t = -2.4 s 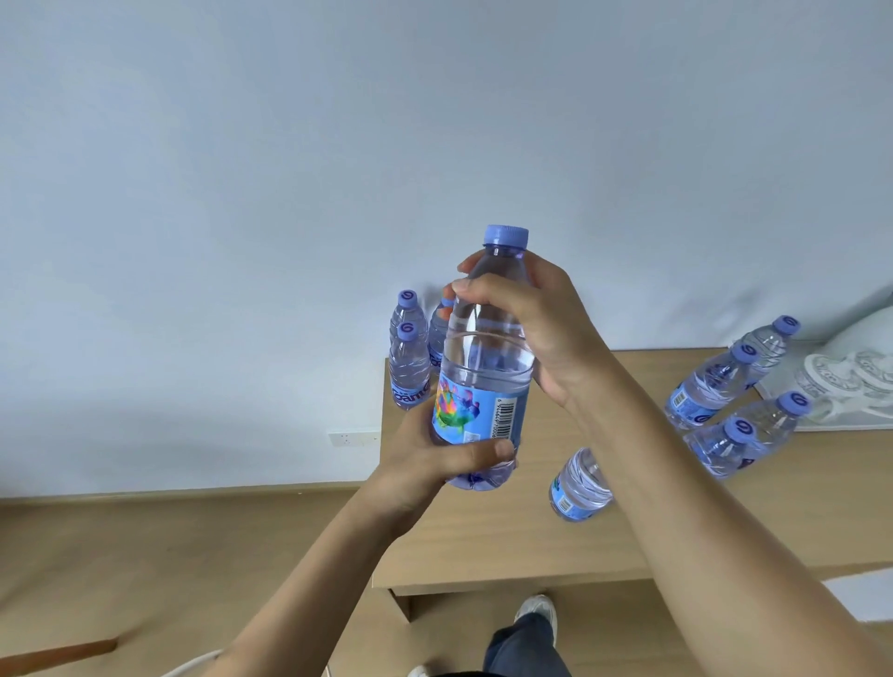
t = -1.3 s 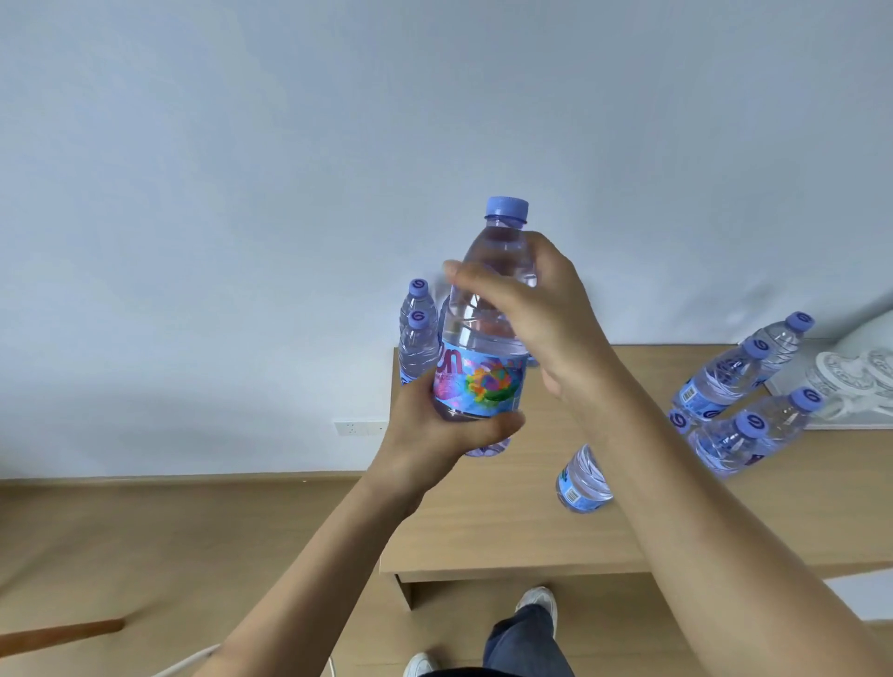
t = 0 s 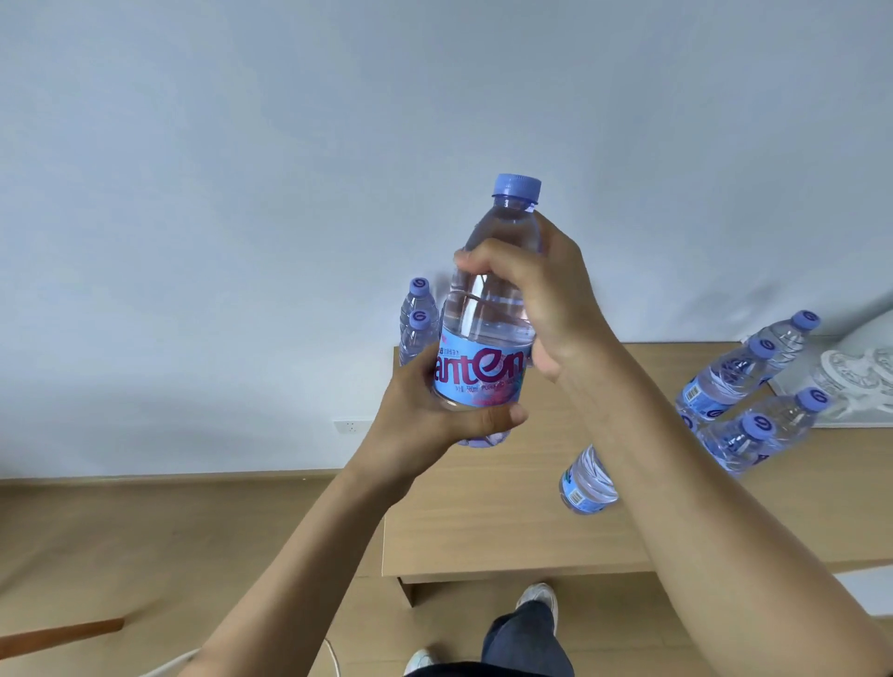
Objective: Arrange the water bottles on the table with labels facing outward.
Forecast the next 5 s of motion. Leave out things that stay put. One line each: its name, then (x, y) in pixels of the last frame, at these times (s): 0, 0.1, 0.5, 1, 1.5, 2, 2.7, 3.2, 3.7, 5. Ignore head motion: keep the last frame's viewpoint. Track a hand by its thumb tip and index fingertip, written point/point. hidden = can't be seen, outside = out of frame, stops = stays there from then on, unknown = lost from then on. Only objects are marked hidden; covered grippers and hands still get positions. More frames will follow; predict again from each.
clear water bottle with blue cap and label: (490, 314) (491, 315) (484, 323) (490, 334) (483, 346) (481, 409) (477, 442) (474, 408) (469, 369) (466, 355)
left hand: (522, 416)/(494, 376) (521, 427)/(497, 384) (515, 425)/(490, 389) (524, 438)/(486, 371) (513, 440)/(486, 387) (495, 482)/(475, 446) (490, 493)/(466, 452) (484, 449)/(461, 412) (481, 409)/(447, 392) (525, 444)/(518, 424)
right hand: (459, 265)/(480, 253) (466, 270)/(482, 261) (458, 272)/(467, 263) (466, 280)/(481, 269) (463, 273)/(470, 280) (480, 364)/(475, 361) (467, 435)/(470, 411) (468, 409)/(472, 379) (463, 369)/(469, 342) (512, 368)/(523, 346)

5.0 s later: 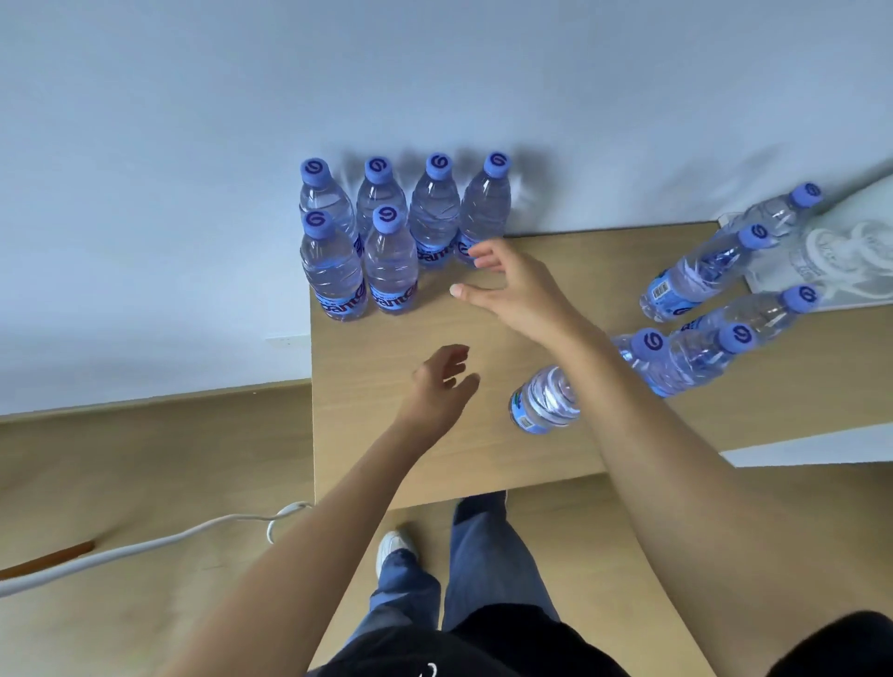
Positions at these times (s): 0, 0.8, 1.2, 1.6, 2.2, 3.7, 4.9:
clear water bottle with blue cap and label: (553, 396) (555, 405) (550, 389) (567, 344) (521, 310) (533, 329) (502, 309)
left hand: (471, 374)/(464, 348) (535, 436)/(521, 372) (548, 451)/(548, 381) (563, 442)/(558, 363) (544, 417)/(525, 350) (563, 475)/(528, 407) (551, 462)/(486, 367)
right hand: (451, 287)/(467, 253) (543, 385)/(553, 378) (538, 340)/(545, 351) (555, 239)/(566, 283) (482, 186)/(510, 209) (499, 236)/(533, 209) (465, 230)/(520, 217)

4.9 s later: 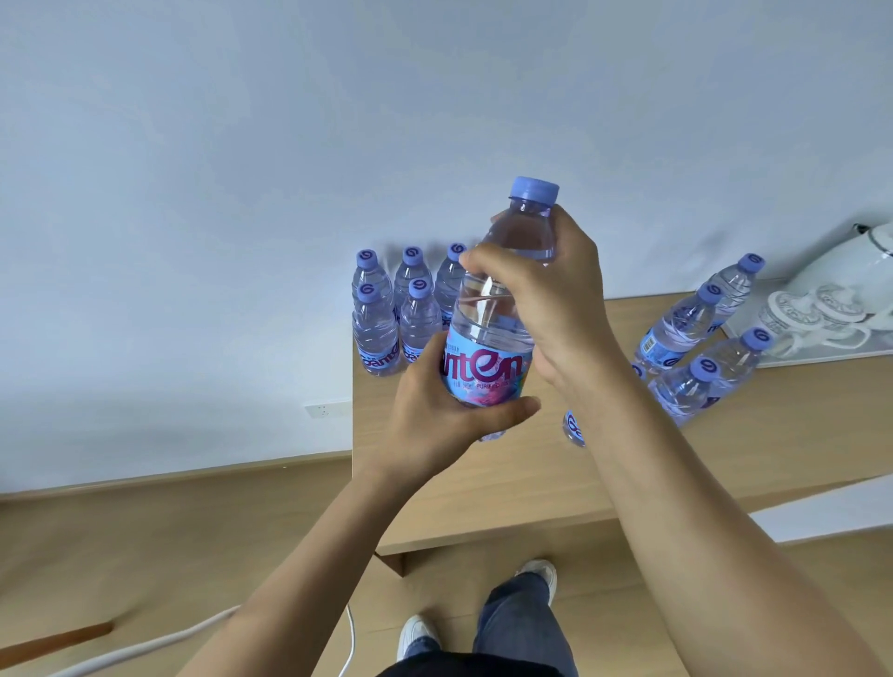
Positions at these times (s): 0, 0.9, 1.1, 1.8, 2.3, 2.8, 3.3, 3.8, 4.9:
clear water bottle with blue cap and label: (497, 314) (500, 318) (492, 319) (475, 329) (491, 356) (486, 360) (483, 367) (479, 377) (466, 312)
left hand: (536, 408)/(490, 358) (528, 425)/(496, 372) (519, 427)/(496, 374) (501, 414)/(478, 373) (522, 422)/(497, 391) (515, 423)/(491, 394) (507, 429)/(480, 399) (501, 428)/(472, 392) (475, 351)/(448, 355)
right hand: (470, 261)/(498, 249) (472, 262)/(495, 244) (472, 267)/(488, 249) (454, 278)/(466, 272) (475, 313)/(484, 305) (471, 317)/(479, 313) (475, 333)/(478, 326) (467, 375)/(471, 354) (459, 321)/(463, 294)

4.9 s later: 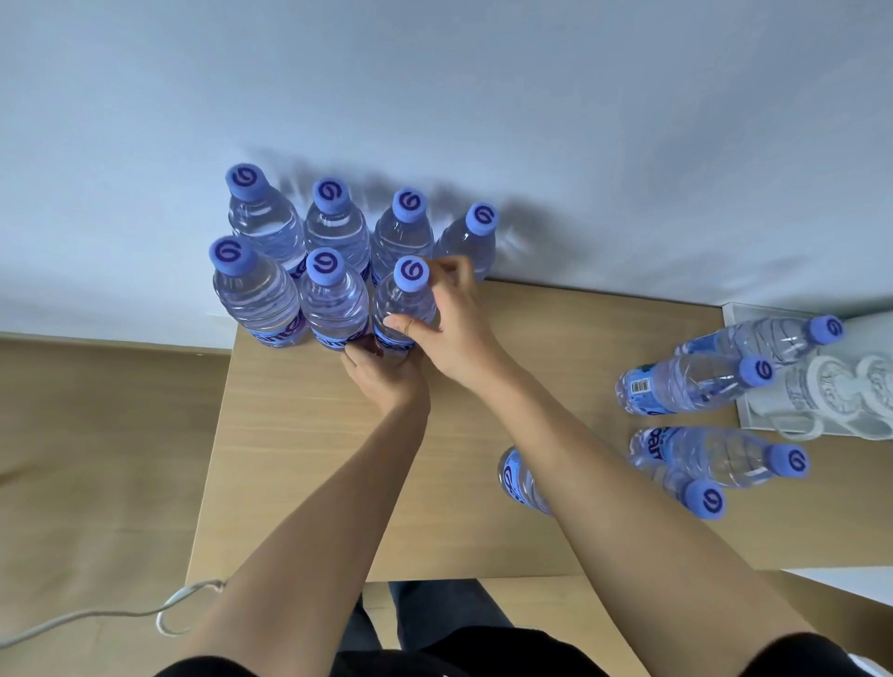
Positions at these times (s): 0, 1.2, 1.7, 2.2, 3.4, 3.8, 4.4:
clear water bottle with blue cap and label: (530, 479) (530, 479) (538, 470) (558, 417) (609, 397) (619, 401) (615, 401)
left hand: (412, 346)/(374, 341) (511, 521)/(510, 455) (529, 533)/(526, 464) (586, 520)/(555, 451) (621, 569)/(590, 451) (631, 619)/(600, 476) (622, 607)/(578, 542)
right hand: (387, 322)/(406, 274) (566, 460)/(574, 435) (539, 464)/(554, 458) (582, 360)/(599, 418) (715, 253)/(689, 325) (752, 282)/(703, 309) (852, 284)/(724, 297)

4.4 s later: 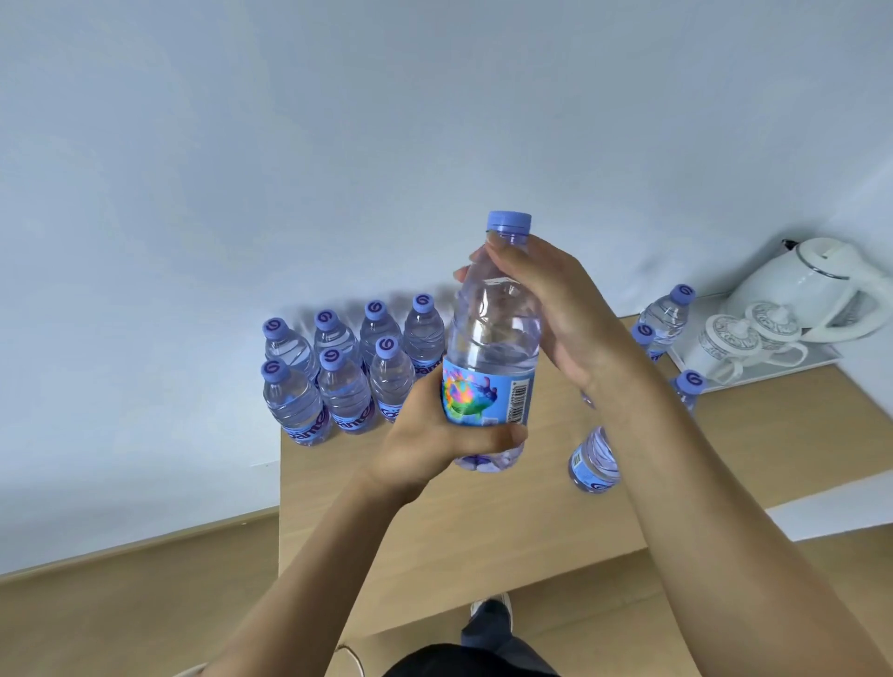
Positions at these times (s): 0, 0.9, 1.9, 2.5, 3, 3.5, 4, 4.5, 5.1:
clear water bottle with blue cap and label: (493, 343) (494, 352) (488, 343) (479, 337) (472, 348) (451, 366) (449, 385) (453, 415) (452, 426)
left hand: (522, 434)/(499, 420) (522, 441)/(509, 420) (518, 441)/(508, 413) (503, 437)/(481, 389) (499, 450)/(480, 415) (481, 462)/(457, 420) (478, 462)/(449, 410) (475, 476)/(446, 428) (470, 462)/(440, 421)
right hand: (485, 241)/(474, 265) (493, 246)/(464, 264) (457, 243)/(454, 262) (462, 237)/(469, 259) (447, 255)/(456, 270) (427, 278)/(439, 287) (420, 357)/(426, 339) (434, 410)/(435, 384) (441, 432)/(437, 389)

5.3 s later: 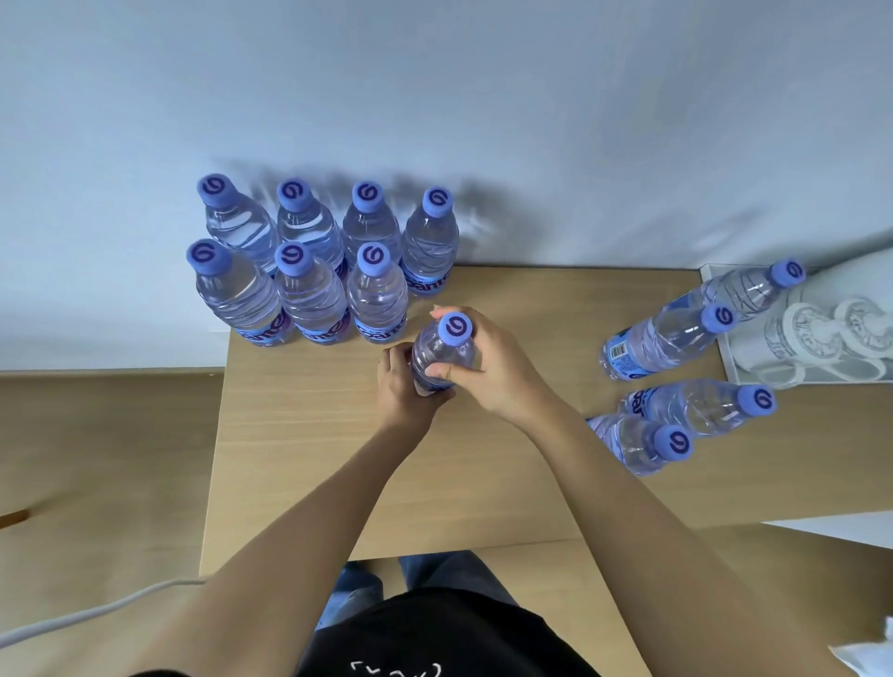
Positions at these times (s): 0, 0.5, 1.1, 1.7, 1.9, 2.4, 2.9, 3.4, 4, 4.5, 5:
clear water bottle with blue cap and label: (441, 355) (442, 307) (446, 293) (443, 294) (443, 294) (443, 294) (443, 294) (443, 294) (443, 294) hidden hidden
clear water bottle with blue cap and label: (629, 442) (629, 442) (629, 442) (629, 442) (629, 442) (639, 465) (637, 446) (657, 410) (593, 375) (489, 374) (450, 340)
left hand: (456, 393)/(419, 347) (451, 349)/(417, 332) (457, 336)/(421, 323) (510, 402)/(478, 355) (551, 446)/(535, 382) (596, 484)/(609, 428) (612, 480)/(617, 426) (632, 472)/(616, 416) (570, 467)/(538, 418) (519, 483)/(479, 393) (485, 458)/(471, 378)
right hand: (428, 368)/(434, 313) (433, 319)/(439, 270) (439, 307)/(454, 253) (481, 320)/(512, 263) (548, 337)/(575, 291) (626, 422)/(649, 396) (621, 428)/(634, 419) (646, 371)/(642, 369) (573, 202)/(572, 224) (444, 227)/(486, 203) (403, 156)/(468, 157)

